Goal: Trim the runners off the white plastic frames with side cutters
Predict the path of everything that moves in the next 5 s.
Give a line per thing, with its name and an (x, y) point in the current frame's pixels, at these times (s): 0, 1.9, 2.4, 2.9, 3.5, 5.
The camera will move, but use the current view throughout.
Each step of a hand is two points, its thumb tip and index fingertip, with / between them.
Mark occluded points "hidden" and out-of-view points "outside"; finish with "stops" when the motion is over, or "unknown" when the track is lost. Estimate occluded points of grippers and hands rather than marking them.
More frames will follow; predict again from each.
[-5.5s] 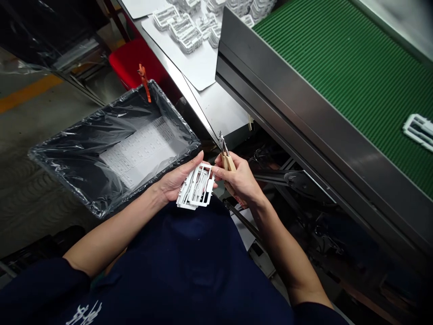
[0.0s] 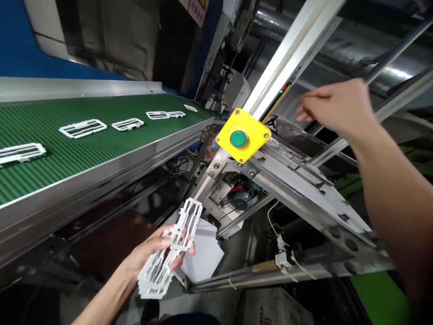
right hand: (302, 102)/(291, 110) (287, 132)/(283, 136) (234, 181)/(230, 151) (178, 198)/(169, 164) outside unknown

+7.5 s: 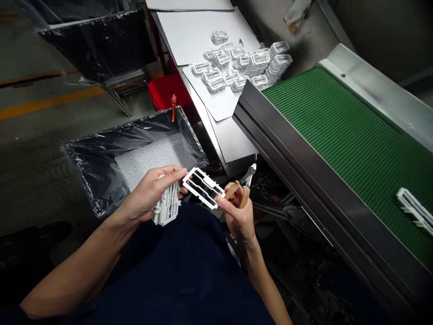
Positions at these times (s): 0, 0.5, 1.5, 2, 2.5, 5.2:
side cutters with tan handles: (244, 185) (238, 189) (247, 204) (231, 215) (251, 237) (278, 239)
stack of white plastic frames: (167, 203) (158, 194) (186, 187) (202, 196) (217, 205) hidden
white plastic frame: (204, 188) (201, 193) (214, 204) (216, 214) (218, 225) hidden
left hand: (189, 171)/(189, 182) (190, 180)/(186, 187) (204, 192)/(201, 197) unknown
right hand: (220, 200)/(227, 191) (216, 203)/(223, 195) (225, 215)/(230, 206) (207, 224)/(212, 213) (245, 253)/(244, 227) (254, 242)/(262, 235)

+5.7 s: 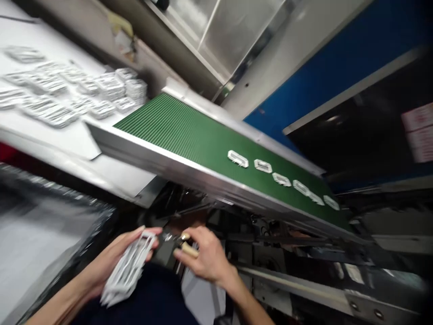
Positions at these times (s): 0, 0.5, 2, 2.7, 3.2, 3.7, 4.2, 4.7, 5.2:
side cutters with tan handles: (181, 244) (170, 245) (198, 229) (131, 246) (164, 222) (136, 281) (135, 271) (133, 276) (129, 275)
stack of white plastic frames: hidden (115, 280) (115, 273) (109, 265) (106, 263) (118, 282) (117, 277) (116, 277) (114, 292)
white plastic frame: hidden (123, 272) (123, 263) (115, 257) (137, 238) (127, 282) hidden hidden hidden
right hand: (177, 257)/(183, 239) (168, 253)/(171, 237) (201, 236)/(198, 232) (119, 265)/(127, 249) (148, 239)/(156, 236) (140, 267)/(132, 267) (142, 261)/(129, 264) (146, 264)/(128, 262) outside/(120, 259)

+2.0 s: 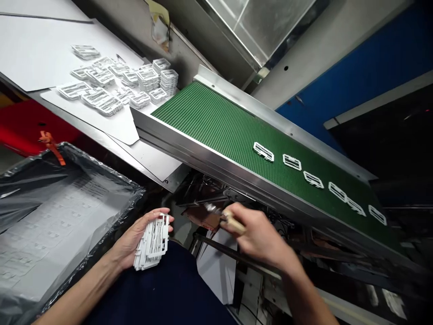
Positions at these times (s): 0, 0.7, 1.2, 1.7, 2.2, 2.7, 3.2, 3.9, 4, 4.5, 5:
side cutters with tan handles: (227, 218) (165, 222) (194, 206) (169, 253) (168, 245) (165, 249) (162, 247) (154, 252) (158, 250) (266, 134) (296, 131)
stack of white plastic frames: (152, 243) (147, 234) (145, 233) (154, 250) (153, 246) (152, 246) (150, 258) (140, 268) (143, 267) (136, 270) (147, 258)
white plastic frame: (158, 236) (153, 229) (170, 216) (161, 252) hidden hidden hidden hidden hidden hidden hidden
white plastic frame: (264, 152) (264, 152) (264, 152) (264, 152) (264, 152) (264, 152) (264, 152) (264, 152) (264, 152) (255, 146) (264, 147)
left hand: (163, 214)/(169, 208) (150, 205)/(154, 202) (147, 200)/(157, 200) (165, 210)/(172, 216) (162, 210)/(171, 216) (160, 209)/(168, 215) (162, 214)/(170, 224) (153, 222)/(162, 232) (154, 224)/(161, 229) (158, 252)/(160, 244) (167, 247)/(154, 259)
right hand: (229, 225)/(227, 220) (156, 236)/(162, 224) (179, 219)/(186, 217) (172, 242)/(166, 240) (173, 237)/(163, 237) (175, 241)/(161, 236) (156, 290)/(155, 232) (148, 296)/(147, 239) (148, 292)/(149, 235) (261, 147)/(266, 144) (275, 147)/(280, 144)

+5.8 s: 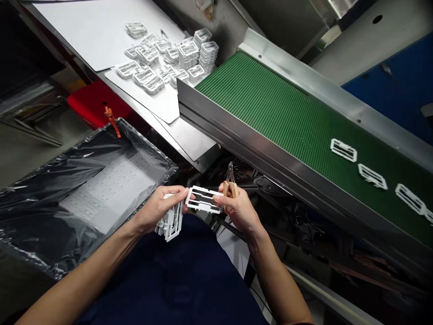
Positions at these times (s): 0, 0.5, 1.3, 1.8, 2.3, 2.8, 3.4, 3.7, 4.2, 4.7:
side cutters with tan handles: (230, 182) (232, 181) (239, 189) (219, 204) (211, 209) (207, 213) (201, 213) (197, 211) (195, 210) (198, 217)
stack of white plastic frames: (170, 218) (170, 212) (175, 217) (171, 218) (159, 224) (167, 217) (159, 220) (151, 221) (161, 218) (159, 221)
white plastic frame: (205, 200) (200, 194) (203, 190) (197, 236) (190, 238) (180, 244) (176, 246) (174, 244) (181, 243) (173, 247)
left hand: (189, 192)/(191, 202) (187, 188)/(187, 196) (187, 192)/(189, 193) (206, 218)/(199, 221) (194, 220)/(188, 223) (195, 219)/(195, 224) (186, 221)/(186, 224) (180, 222)/(181, 222) (183, 222)/(181, 224) (180, 223)/(178, 228)
right hand: (215, 198)/(221, 190) (222, 185)/(222, 187) (219, 193)/(225, 192) (207, 227)/(211, 217) (196, 221)/(201, 217) (191, 225)/(196, 219) (184, 227)/(189, 221) (182, 226)/(186, 221) (182, 226)/(186, 219) (188, 227)/(188, 220)

